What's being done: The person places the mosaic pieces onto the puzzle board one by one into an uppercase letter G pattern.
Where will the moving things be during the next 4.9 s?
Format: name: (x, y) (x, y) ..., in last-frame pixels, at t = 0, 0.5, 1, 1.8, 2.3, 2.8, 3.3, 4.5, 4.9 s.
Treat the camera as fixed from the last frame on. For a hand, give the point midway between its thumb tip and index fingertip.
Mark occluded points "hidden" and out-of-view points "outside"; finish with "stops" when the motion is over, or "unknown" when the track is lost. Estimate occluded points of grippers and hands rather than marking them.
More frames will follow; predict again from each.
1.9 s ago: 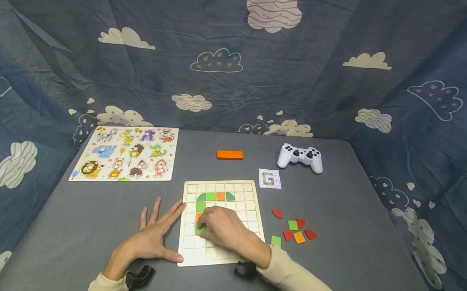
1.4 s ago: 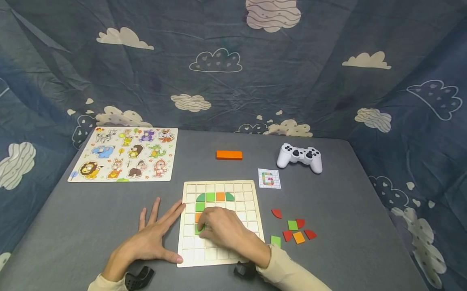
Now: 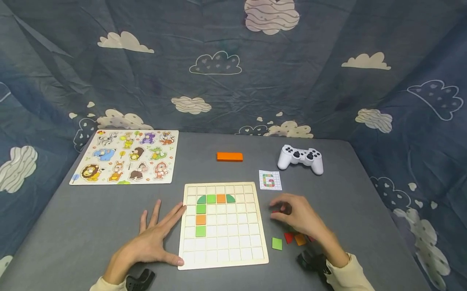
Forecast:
red quarter-circle tile: (277, 215) (277, 215) (277, 213) (265, 213) (245, 222) (229, 228) (212, 237) (201, 245) (200, 244)
right hand: (276, 211) (283, 213) (283, 214) (271, 213) (252, 223) (236, 228) (219, 237) (207, 243) (206, 242)

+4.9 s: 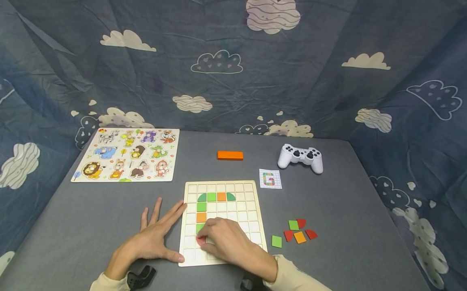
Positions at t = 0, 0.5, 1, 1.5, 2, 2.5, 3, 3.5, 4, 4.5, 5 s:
green square tile: (277, 241) (277, 241) (277, 241) (277, 241) (277, 241) (277, 241) (277, 241) (277, 241) (277, 241) (275, 239) (262, 234)
right hand: (207, 240) (207, 241) (207, 239) (208, 239) (209, 239) (223, 232) (257, 230) (280, 240) (282, 243) (280, 240) (268, 235)

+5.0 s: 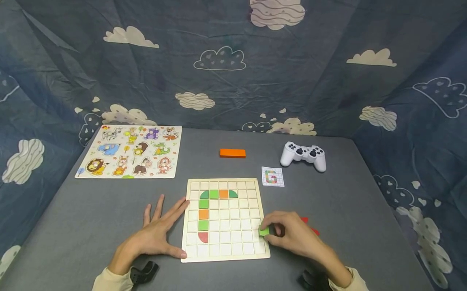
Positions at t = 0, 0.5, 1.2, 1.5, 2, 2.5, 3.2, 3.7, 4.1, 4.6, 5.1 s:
green square tile: (264, 232) (239, 230) (215, 236) stops
right hand: (270, 233) (245, 231) (223, 236) (222, 237) (221, 239) (230, 234) (263, 235) (298, 235) (310, 236) stops

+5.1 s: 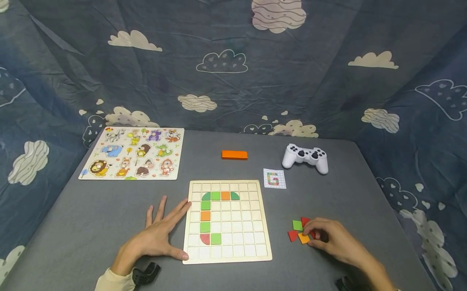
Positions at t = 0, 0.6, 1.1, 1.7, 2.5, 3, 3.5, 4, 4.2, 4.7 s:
orange square tile: (304, 238) (304, 235) (284, 233) (258, 232) (232, 234) (228, 237) stops
right hand: (311, 238) (311, 237) (292, 234) (265, 234) (240, 234) (236, 236) (235, 238) (237, 238) (247, 234) (282, 228)

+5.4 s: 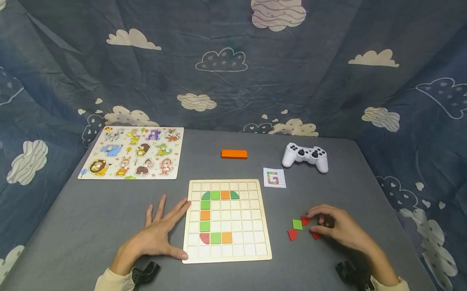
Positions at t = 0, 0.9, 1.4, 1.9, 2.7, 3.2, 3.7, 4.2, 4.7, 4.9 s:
red quarter-circle tile: (305, 221) (306, 221) (307, 221) (294, 216) (254, 225) (239, 236) stops
right hand: (313, 223) (309, 221) (309, 221) (297, 217) (258, 226) (243, 235) stops

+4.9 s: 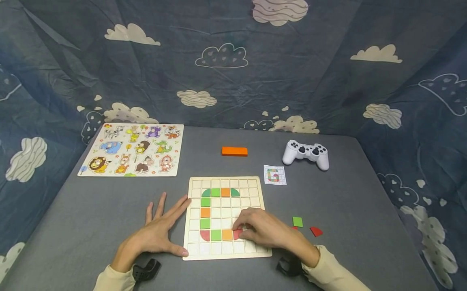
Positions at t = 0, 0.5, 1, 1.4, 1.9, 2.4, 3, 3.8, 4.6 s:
green square tile: (298, 221) (298, 221) (298, 221) (298, 222) (298, 222) (292, 217) (272, 215) (248, 220) (238, 224)
right hand: (242, 232) (264, 221) (294, 220) (302, 222) (302, 223) (296, 218) (277, 215) (254, 220) (243, 225)

